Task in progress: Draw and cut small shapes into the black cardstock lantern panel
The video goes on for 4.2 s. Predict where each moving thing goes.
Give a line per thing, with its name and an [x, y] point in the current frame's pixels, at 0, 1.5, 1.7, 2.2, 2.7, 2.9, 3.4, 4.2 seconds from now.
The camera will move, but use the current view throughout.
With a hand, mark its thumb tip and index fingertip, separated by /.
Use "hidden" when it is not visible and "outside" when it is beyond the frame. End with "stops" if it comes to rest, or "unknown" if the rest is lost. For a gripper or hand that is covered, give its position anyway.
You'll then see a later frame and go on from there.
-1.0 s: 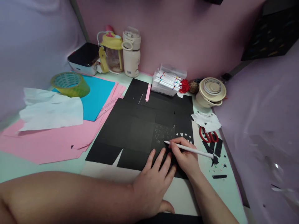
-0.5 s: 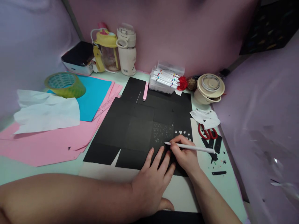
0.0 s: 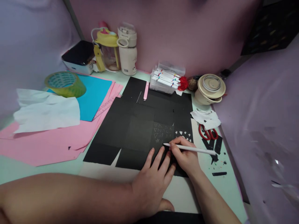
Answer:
white pen: [190, 148] [207, 143] [204, 140] [193, 145] [193, 146] [192, 146] [192, 146] [194, 146]
right hand: [172, 143]/[171, 148] [188, 133]/[187, 132] [185, 134]/[184, 135] [176, 140]/[179, 145] [175, 140]/[178, 146] [175, 140]/[176, 145] [174, 141]/[177, 146] [176, 139]/[180, 145]

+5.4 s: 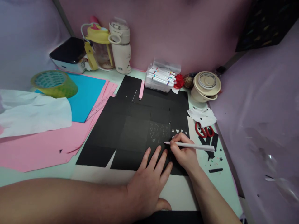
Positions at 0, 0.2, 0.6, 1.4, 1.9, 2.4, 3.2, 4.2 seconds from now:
white pen: [189, 145] [190, 145] [191, 144] [196, 143] [190, 144] [193, 144] [188, 145] [211, 142]
right hand: [171, 141]/[174, 147] [172, 139]/[176, 146] [173, 138]/[177, 145] [178, 137]/[181, 143] [173, 138]/[176, 145] [176, 138]/[179, 145] [171, 140]/[173, 146] [197, 128]/[200, 129]

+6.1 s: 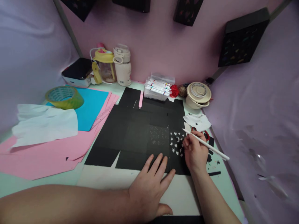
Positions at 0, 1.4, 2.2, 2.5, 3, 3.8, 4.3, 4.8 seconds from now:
white pen: [206, 144] [191, 155] stops
right hand: [189, 134]/[193, 134] [174, 147]/[174, 151] [175, 146]/[174, 151] [176, 146]/[175, 150] [174, 146]/[173, 149] [175, 147]/[177, 153] [175, 146]/[174, 151] [174, 147]/[173, 152]

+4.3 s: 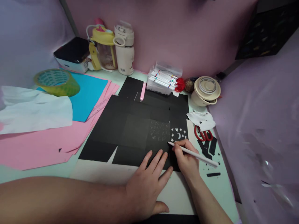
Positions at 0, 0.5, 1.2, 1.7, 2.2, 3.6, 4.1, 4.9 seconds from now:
white pen: [192, 154] [192, 154] [195, 155] [193, 156] [196, 157] [208, 159] [211, 156] [215, 152]
left hand: [172, 211]/[173, 168] [172, 212]/[172, 168] [172, 212]/[173, 168] [171, 212]/[173, 168] [172, 212]/[173, 168] [172, 212]/[173, 169] [169, 209]/[173, 164] [171, 200]/[168, 166]
right hand: [176, 144]/[175, 149] [175, 145]/[174, 151] [177, 145]/[177, 151] [175, 147]/[174, 153] [177, 147]/[176, 153] [191, 143]/[189, 142] unknown

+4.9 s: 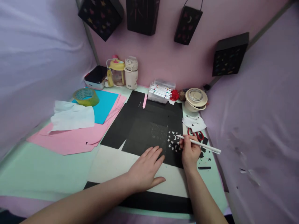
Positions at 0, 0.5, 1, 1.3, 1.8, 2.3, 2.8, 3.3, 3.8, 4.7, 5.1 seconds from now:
white pen: [198, 143] [179, 143] [176, 146] [175, 147] [177, 146] [178, 146] [177, 146] [178, 147] [177, 147] [177, 148] [188, 150]
right hand: [186, 136]/[184, 138] [167, 141]/[168, 142] [164, 142]/[165, 146] [163, 142]/[164, 146] [165, 140]/[166, 146] [166, 141]/[167, 145] [165, 140]/[166, 145] [165, 143]/[167, 148] [165, 142]/[166, 146] [164, 143]/[167, 148] [176, 139]/[177, 141]

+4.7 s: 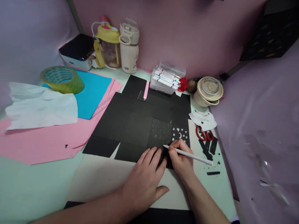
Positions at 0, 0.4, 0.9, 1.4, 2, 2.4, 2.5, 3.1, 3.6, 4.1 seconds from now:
white pen: [188, 154] [206, 162] [195, 156] [187, 152] [187, 152] [187, 152] [188, 152] [202, 157] [203, 155] [205, 154]
left hand: [169, 190]/[167, 159] [169, 190]/[167, 159] [170, 189]/[167, 159] [170, 188]/[167, 159] [170, 189]/[167, 159] [170, 189]/[167, 159] [170, 188]/[167, 159] [170, 189]/[168, 161] [165, 202]/[166, 203] [159, 195]/[166, 199]
right hand: [170, 146]/[174, 153] [188, 144]/[190, 147] [179, 145]/[176, 146] [172, 145]/[170, 149] [172, 146]/[170, 148] [172, 146]/[171, 149] [172, 146]/[171, 150] [187, 142]/[185, 143] [188, 140]/[186, 141] [190, 141]/[188, 142]

